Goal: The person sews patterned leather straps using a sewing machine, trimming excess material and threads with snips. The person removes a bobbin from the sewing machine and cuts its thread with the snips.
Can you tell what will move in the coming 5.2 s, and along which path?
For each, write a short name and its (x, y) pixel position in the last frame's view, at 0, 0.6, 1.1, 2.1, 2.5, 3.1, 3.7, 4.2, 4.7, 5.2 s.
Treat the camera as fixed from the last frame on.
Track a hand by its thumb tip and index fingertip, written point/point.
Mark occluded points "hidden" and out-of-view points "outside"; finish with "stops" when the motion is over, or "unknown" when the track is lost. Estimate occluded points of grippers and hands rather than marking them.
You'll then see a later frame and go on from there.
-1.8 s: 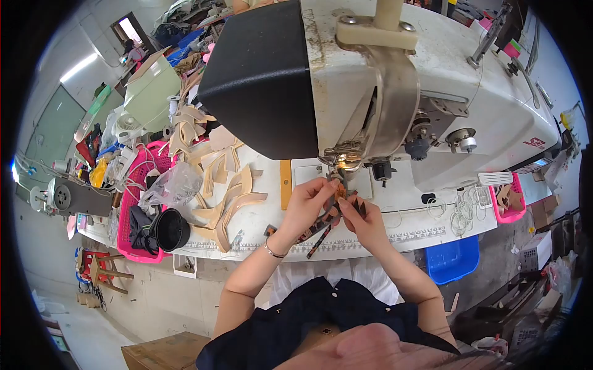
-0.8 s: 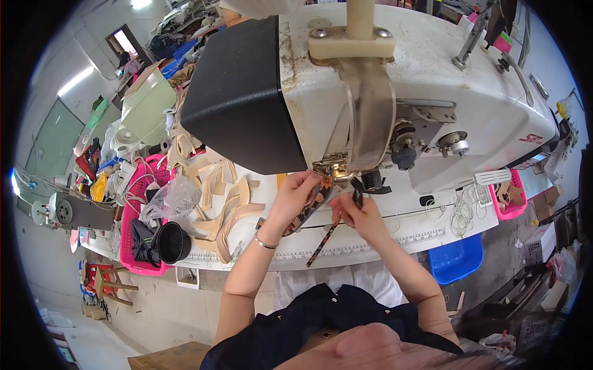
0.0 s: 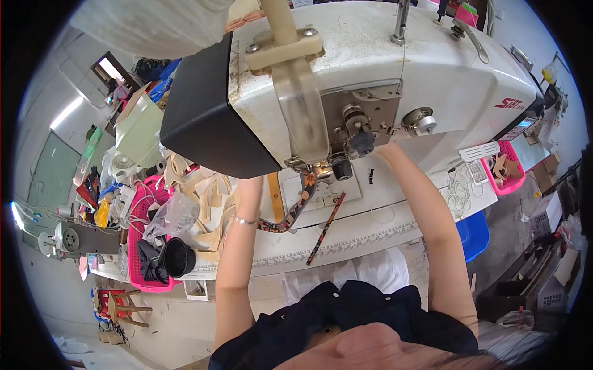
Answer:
curved patterned leather strap: (294, 213) (294, 213) (294, 213) (294, 213) (294, 213) (296, 201) (295, 201) (304, 205) (311, 193) (309, 194)
red-handled thread snips: hidden hidden (360, 229) (355, 237) (353, 227) (347, 182) (343, 183) (342, 185) (342, 184) hidden
small black strap loop: (371, 176) (359, 186) (337, 234) (334, 249) (326, 233) (311, 190) (310, 193) (313, 191) (314, 191) hidden
left hand: (252, 150)/(250, 144) (254, 216)/(245, 208) (324, 240)/(325, 221) (321, 251)/(325, 244) (318, 235)/(319, 229) (301, 201)/(296, 192) (299, 194)/(300, 193) (303, 193)/(310, 194) (307, 195)/(311, 197) (307, 182)/(315, 193)
right hand: (347, 143)/(358, 139) (368, 184)/(372, 184) (339, 236)/(331, 229) (340, 246)/(338, 256) (333, 234)/(328, 231) (328, 190)/(323, 189) (323, 193)/(320, 193) (323, 191)/(319, 195) (324, 187)/(321, 194) (350, 162)/(346, 171)

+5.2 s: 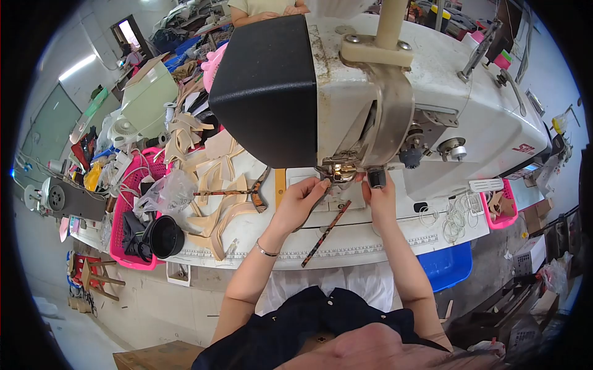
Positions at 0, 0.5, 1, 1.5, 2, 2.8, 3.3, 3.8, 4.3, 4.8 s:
curved patterned leather strap: (321, 196) (323, 194) (325, 207) (326, 207) (323, 213) (329, 210) (329, 209) (328, 212) (330, 209) (329, 195)
thin straight patterned strap: (325, 233) (325, 233) (325, 233) (325, 233) (349, 240) (357, 250) (363, 243) (360, 234) (370, 230) (373, 209)
red-handled thread snips: hidden hidden hidden (341, 242) (361, 218) (360, 219) (350, 222) (348, 219) (360, 224) (383, 214)
left hand: (326, 183)/(330, 196) (326, 181)/(330, 199) (328, 191)/(331, 202) (330, 225)/(318, 195) (322, 227)/(317, 212) (322, 227)/(320, 216) (320, 220)/(320, 206) (323, 224)/(327, 226) (329, 226)/(329, 228) (327, 207)/(328, 211)
right hand: (369, 172)/(362, 180) (371, 172)/(370, 173) (369, 181)/(363, 187) (336, 244)/(336, 233) (347, 217)/(349, 216) (343, 221)/(341, 228) (337, 229)/(334, 239) (334, 226)/(334, 237) (347, 232)/(351, 239) (372, 220)/(373, 222)

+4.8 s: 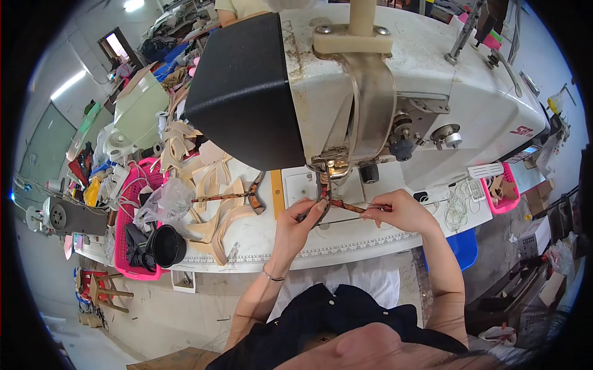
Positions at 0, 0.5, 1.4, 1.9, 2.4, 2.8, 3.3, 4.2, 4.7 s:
curved patterned leather strap: (324, 192) (321, 186) (323, 186) (322, 178) (313, 173) (307, 190) (299, 213) (333, 203) (339, 197)
thin straight patterned strap: (359, 209) (358, 187) (356, 168) (356, 167) (332, 170) (311, 173) (284, 176) (272, 232) (269, 229)
red-handled thread snips: (381, 207) (391, 190) hidden hidden hidden (396, 169) (401, 180) (362, 202) (365, 195)
left hand: (323, 205)/(325, 209) (321, 183)/(325, 192) (319, 176)/(320, 185) (317, 180)/(318, 190) (312, 167)/(313, 175) (295, 157)/(296, 157) (309, 174)/(304, 185) (327, 197)/(333, 196) (331, 185)/(334, 189)
right hand: (369, 215)/(371, 216) (378, 193)/(380, 192) (365, 166)/(367, 162) (364, 169)/(368, 161) (365, 169)/(368, 161) (376, 159)/(370, 171) (389, 165)/(374, 174) (344, 207)/(345, 208) (348, 199)/(347, 201)

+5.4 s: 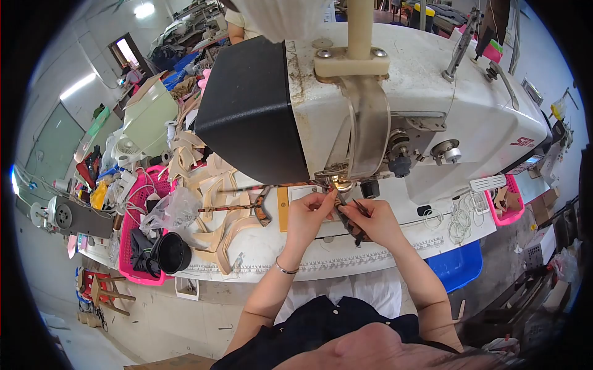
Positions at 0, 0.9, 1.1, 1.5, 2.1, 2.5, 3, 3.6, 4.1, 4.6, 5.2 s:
curved patterned leather strap: (345, 215) (339, 216) (338, 211) (338, 204) (328, 195) (325, 195) (316, 186) (291, 168) (267, 151) (277, 185) (127, 182)
T-shaped patterned strap assembly: (248, 206) (248, 206) (248, 206) (248, 206) (248, 206) (248, 206) (248, 206) (248, 206) (248, 206) (248, 206) (143, 185)
red-handled thread snips: (361, 208) (355, 208) (357, 204) (360, 201) (353, 203) (357, 206) (370, 215) (375, 218) (370, 223) (361, 226) (373, 231)
left hand: (334, 195)/(335, 204) (329, 195)/(329, 203) (330, 196)/(330, 203) (331, 198)/(328, 204) (325, 206)/(324, 210) (321, 197)/(324, 204) (317, 184)/(316, 195) (306, 161)/(301, 148) (262, 166)/(253, 150) (263, 203)/(254, 191) (143, 187)/(134, 182)
right hand: (344, 210)/(344, 216) (338, 208)/(337, 209) (342, 204)/(340, 204) (345, 201)/(343, 200) (336, 203)/(333, 206) (340, 206)/(334, 208) (353, 214)/(348, 217) (356, 216)/(351, 219) (353, 221)/(350, 223) (344, 227)/(342, 230) (357, 230)/(355, 234)

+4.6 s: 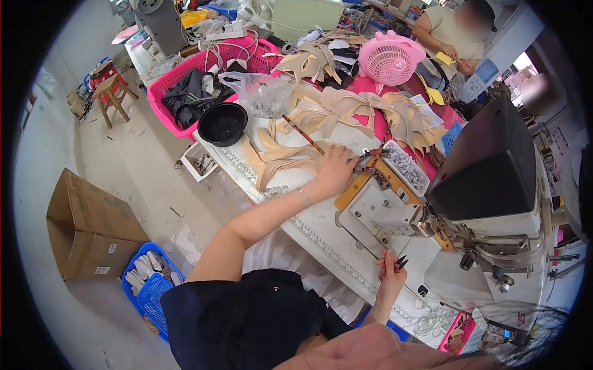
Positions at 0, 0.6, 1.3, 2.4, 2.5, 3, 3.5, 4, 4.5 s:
curved patterned leather strap: (372, 172) (303, 31) (199, 105) (182, 128) stops
T-shaped patterned strap assembly: (316, 147) (321, 54) (199, 109) (194, 118) stops
red-handled thread snips: (399, 265) (399, 275) hidden (429, 260) (431, 259) (436, 259) (440, 255) (439, 250) (435, 246)
left hand: (350, 172)/(354, 157) (316, 55)/(311, 41) (191, 111)/(190, 113) (290, 342)/(463, 269) (179, 296)/(327, 337) (156, 253)/(194, 302) (326, 252)/(343, 243) (328, 262)/(345, 254) (335, 269)/(352, 262)
right hand: (390, 253)/(383, 254) (391, 263)/(385, 263) (438, 239)/(440, 235) (433, 240)/(427, 248) (432, 239)/(424, 246) (437, 238)/(427, 243) (443, 238)/(432, 238) (430, 241)/(432, 234) (428, 244)/(428, 226)

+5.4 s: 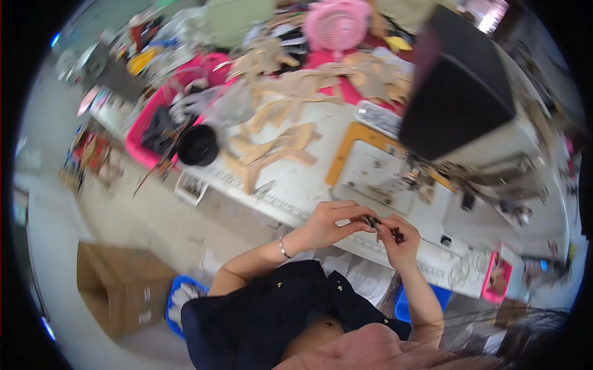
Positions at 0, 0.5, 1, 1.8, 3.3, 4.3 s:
red-handled thread snips: (397, 235) (358, 238) (361, 227) (362, 230) (366, 221) hidden
small metal bobbin: (367, 220) (272, 218) (200, 185) hidden hidden hidden
metal bobbin case: (374, 223) (341, 225) (352, 217) (352, 221) (354, 215) (400, 239)
left hand: (367, 228)/(373, 213) (279, 223)/(275, 219) (201, 185)/(203, 184) (177, 180)/(170, 175) (285, 154)/(275, 134) (399, 252)/(411, 239)
right hand: (379, 227)/(375, 220) (351, 232)/(342, 221) (359, 228)/(354, 216) (357, 228)/(354, 218) (357, 218)/(358, 217) (444, 249)/(451, 241)

